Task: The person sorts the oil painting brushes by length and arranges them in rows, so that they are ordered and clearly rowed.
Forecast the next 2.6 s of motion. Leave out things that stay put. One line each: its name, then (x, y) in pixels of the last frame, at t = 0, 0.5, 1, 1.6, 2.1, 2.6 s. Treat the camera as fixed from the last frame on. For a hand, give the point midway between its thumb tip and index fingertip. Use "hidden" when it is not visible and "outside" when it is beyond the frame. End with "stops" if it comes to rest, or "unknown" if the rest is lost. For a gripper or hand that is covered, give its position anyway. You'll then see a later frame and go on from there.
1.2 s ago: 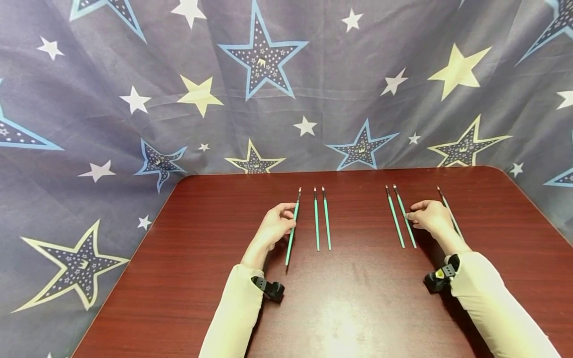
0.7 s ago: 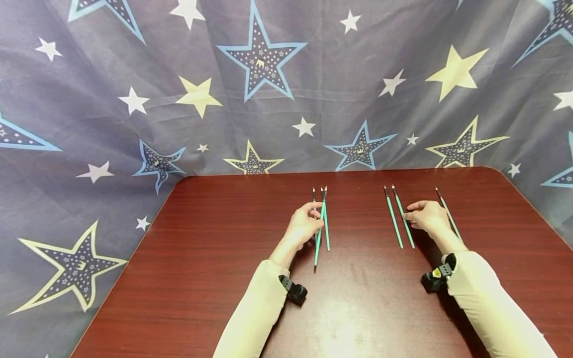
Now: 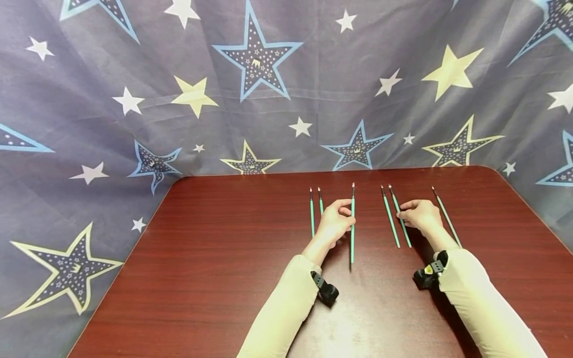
teal-handled paintbrush: (353, 226) (372, 224) (375, 221) stops
left hand: (347, 210) (366, 209) (368, 207) stops

